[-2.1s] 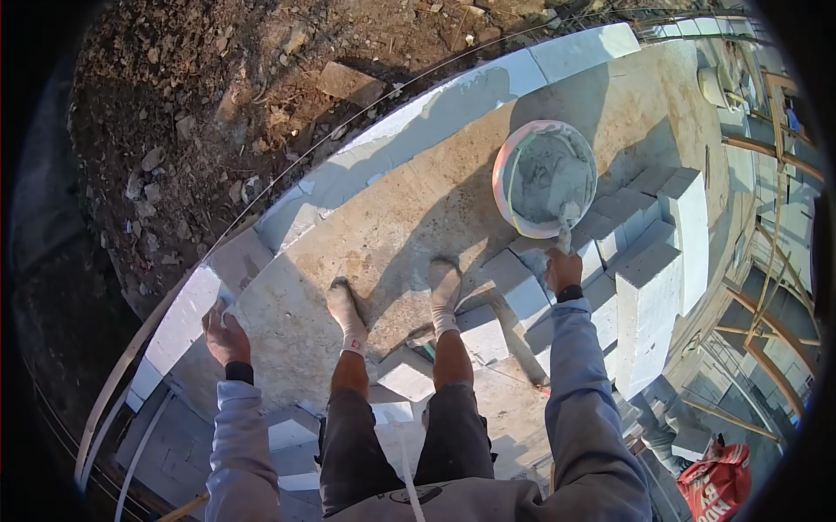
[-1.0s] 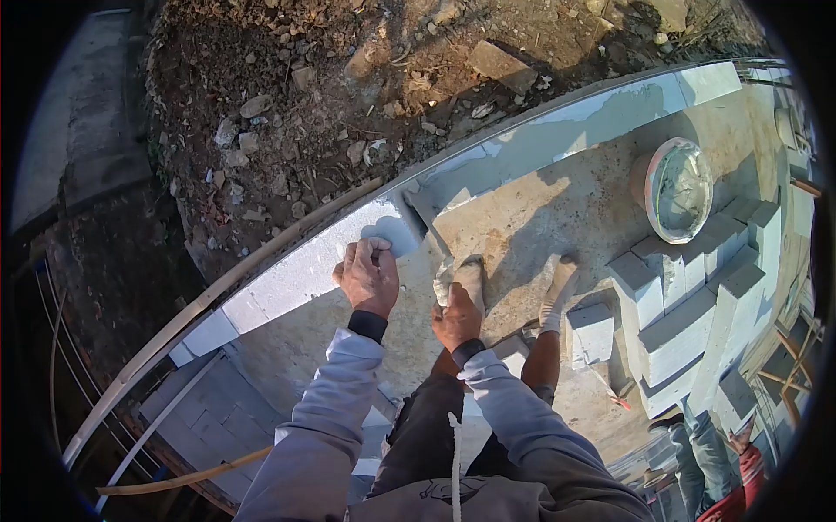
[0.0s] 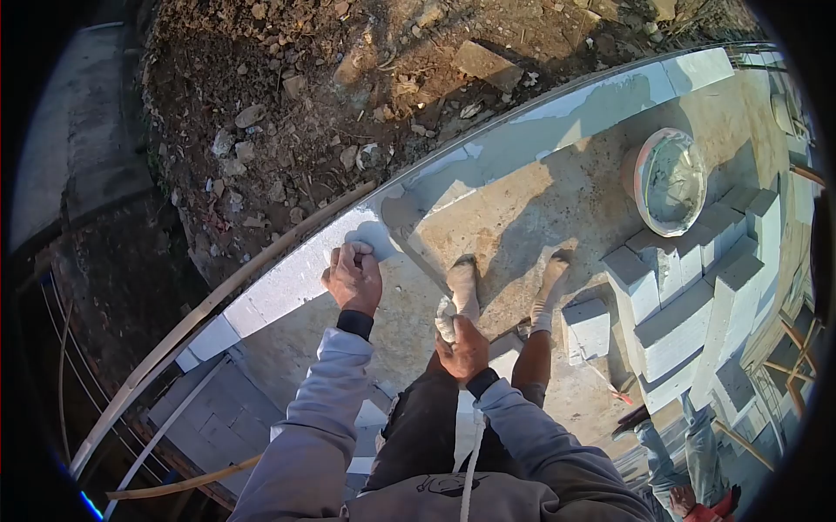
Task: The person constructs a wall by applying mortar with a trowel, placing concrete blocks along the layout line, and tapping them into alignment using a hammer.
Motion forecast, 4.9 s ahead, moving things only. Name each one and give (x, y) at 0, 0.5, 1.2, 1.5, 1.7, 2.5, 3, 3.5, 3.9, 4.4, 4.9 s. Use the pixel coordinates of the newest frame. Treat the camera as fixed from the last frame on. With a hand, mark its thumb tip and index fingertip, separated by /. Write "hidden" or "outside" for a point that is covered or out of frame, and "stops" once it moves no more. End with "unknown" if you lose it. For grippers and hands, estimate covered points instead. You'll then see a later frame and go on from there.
mortar trowel: (432, 279) (455, 312) (666, 216) stops
short cut concrete block: (731, 389) (731, 389) (731, 389) (731, 389) (731, 389) (718, 390) (555, 408) (555, 426) (602, 419) stops
long white concrete block: (729, 317) (729, 317) (729, 317) (729, 317) (729, 317) (729, 317) (729, 317) (729, 317) (720, 334) (717, 330) (693, 372)
left hand: (367, 257)/(369, 252) (364, 257)/(366, 252) (457, 286)/(439, 269) (606, 259)/(597, 248) (646, 259)/(636, 253) (685, 288)/(678, 279) (707, 287)/(700, 280) (759, 272)/(750, 239) (754, 279)/(741, 266) (753, 284)/(742, 275) (715, 310)/(698, 317)
right hand: (439, 336)/(452, 320) (468, 363)/(481, 348) (670, 227)/(662, 235) (635, 317)/(626, 325) (622, 360)/(615, 365) (732, 416)/(751, 404) (592, 431)/(578, 447) (577, 436)/(576, 457) (608, 406)/(607, 406) (707, 399)/(695, 404) (717, 408)/(711, 417)

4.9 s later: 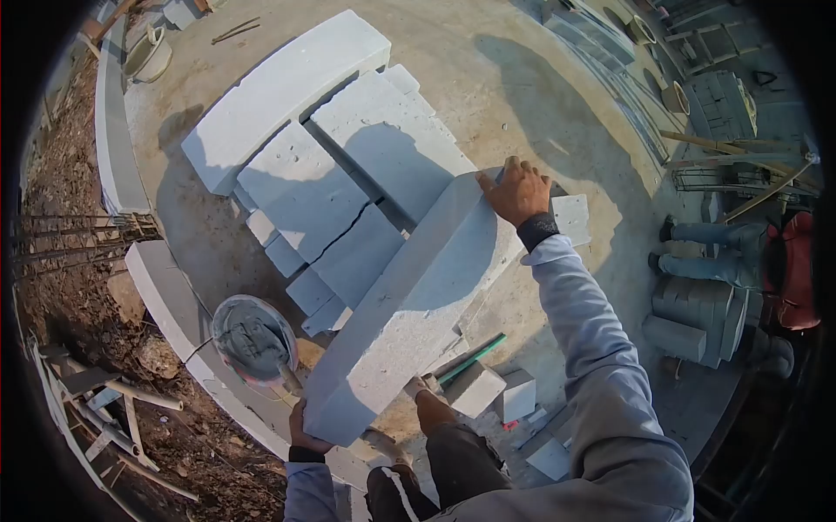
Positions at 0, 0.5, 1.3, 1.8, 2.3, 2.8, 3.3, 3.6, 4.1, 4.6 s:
long white concrete block: (411, 298) (410, 288) (411, 294) (423, 282) (414, 293) (409, 344) (311, 432) (290, 451) (295, 450) (295, 443)
left hand: (299, 393)/(322, 385) (271, 389)/(277, 386) (280, 397)/(304, 387) (284, 395)/(309, 387) (343, 405)/(299, 382) (341, 464)/(299, 451) outside outside (331, 519)/outside (328, 516)/(305, 521)
right hand: (482, 178)/(511, 164) (436, 243)/(449, 202) (430, 207)/(502, 200) (448, 209)/(501, 179) (452, 300)/(384, 275) (426, 382)/(344, 373) (273, 494)/(250, 501) (255, 488)/(245, 502) (255, 476)/(251, 494) (257, 472)/(251, 488)

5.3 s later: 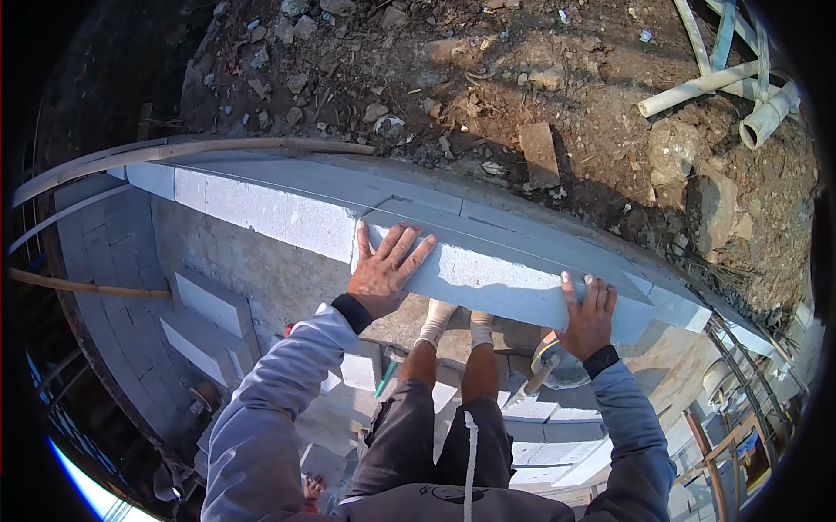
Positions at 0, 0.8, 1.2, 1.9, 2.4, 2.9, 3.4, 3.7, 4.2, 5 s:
long white concrete block: (499, 274) (499, 272) (496, 274) (495, 274) (520, 285) (521, 286) (514, 281) (508, 278) (477, 256) (477, 256)
left hand: (405, 282)/(431, 239) (405, 280)/(432, 234) (406, 281)/(432, 234) (379, 277)/(378, 220) (372, 272)/(377, 216) (368, 268)/(376, 218) (368, 269)/(376, 220) (361, 272)/(352, 225) (365, 252)/(356, 205) (377, 220)/(369, 200)

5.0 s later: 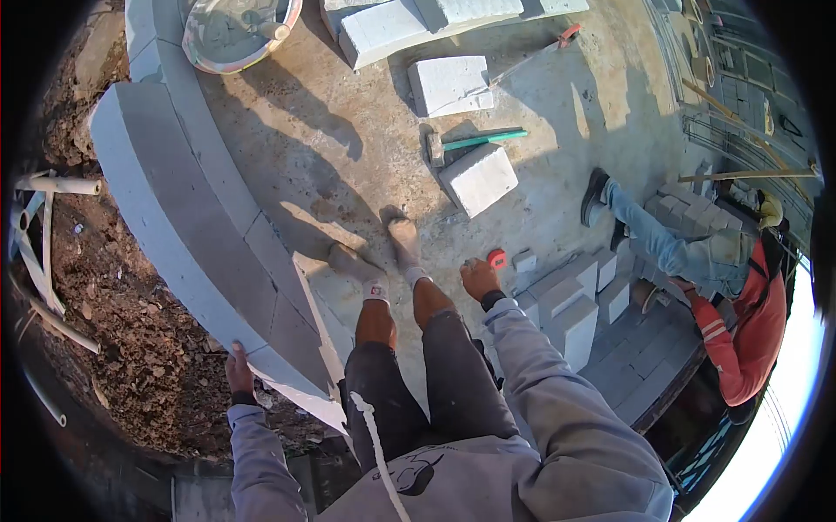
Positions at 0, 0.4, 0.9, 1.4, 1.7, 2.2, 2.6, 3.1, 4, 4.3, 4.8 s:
green-handled hammer: (473, 141) (473, 141) (471, 138) (406, 194) (330, 307) (304, 314) (328, 299) (257, 313) (217, 283) (142, 229) (159, 194)
left hand: (234, 345)/(244, 341) (230, 349)/(241, 346) (232, 351)/(242, 348) (236, 347)/(241, 338) (236, 344)/(239, 335) (235, 344)/(237, 334) (236, 344)/(232, 333) (239, 343)/(236, 333) (174, 288)/(154, 295) (158, 247)/(151, 250) (154, 248)/(155, 249)
right hand: (461, 266)/(466, 268) (457, 197)/(462, 192) (452, 146)/(446, 137) (395, 198)/(405, 184) (303, 278)/(311, 281) (276, 286)/(282, 291) (297, 286)/(304, 279) (227, 322)/(236, 319) (183, 284)/(200, 291) (115, 241)/(133, 246) (134, 196)/(152, 195)

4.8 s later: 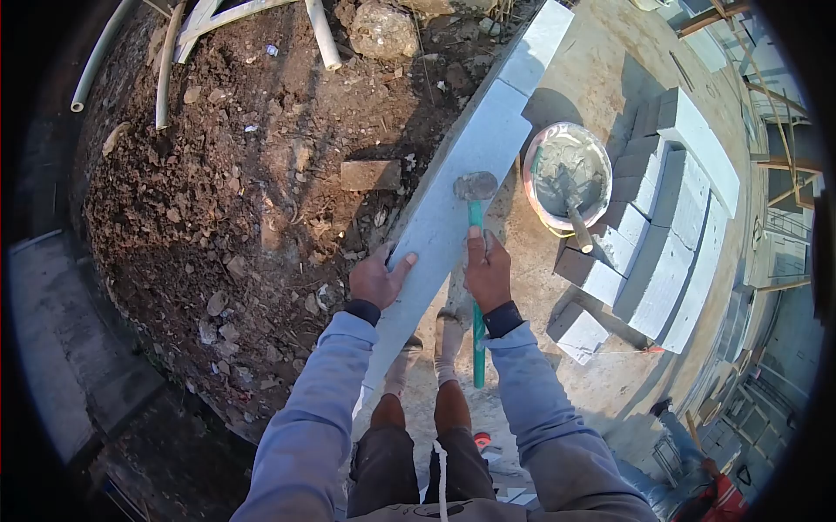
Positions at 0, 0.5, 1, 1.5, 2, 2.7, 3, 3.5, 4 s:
green-handled hammer: (477, 254) (478, 242) (476, 242) (484, 232) (490, 235) (474, 245) (473, 247) (464, 239) (466, 239)
left hand: (413, 259)/(392, 244) (411, 258)/(393, 246) (431, 213)/(404, 189) (431, 215)/(433, 188) stops
right hand: (473, 234)/(470, 245) (476, 211)/(474, 222) (472, 215)/(474, 222) (487, 208)/(483, 220) (492, 215)/(490, 226) (472, 223)/(478, 229) (470, 223)/(477, 234) (468, 221)/(472, 229) (476, 226)/(480, 235)

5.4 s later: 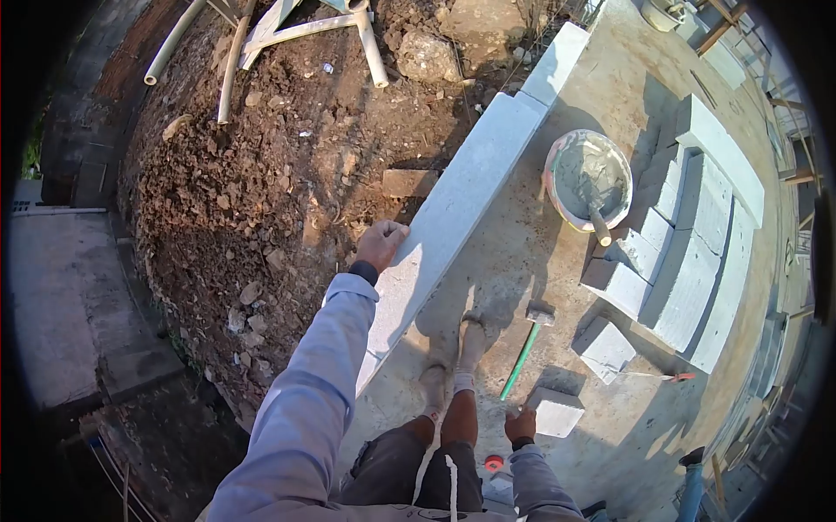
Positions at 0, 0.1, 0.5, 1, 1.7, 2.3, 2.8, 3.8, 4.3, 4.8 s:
left hand: (405, 229)/(403, 235) (404, 232)/(401, 237) (384, 266)/(381, 267) (315, 339)/(317, 341) outside outside outside (244, 510)/(246, 507) stops
right hand: (508, 413)/(524, 405) (507, 413)/(524, 405) (510, 394)/(525, 385) (493, 407)/(508, 398) (291, 371)/(309, 363) (302, 511)/(309, 508) (248, 521)/(251, 518) (238, 493)/(239, 489) (238, 498)/(239, 495) (236, 486)/(237, 485)

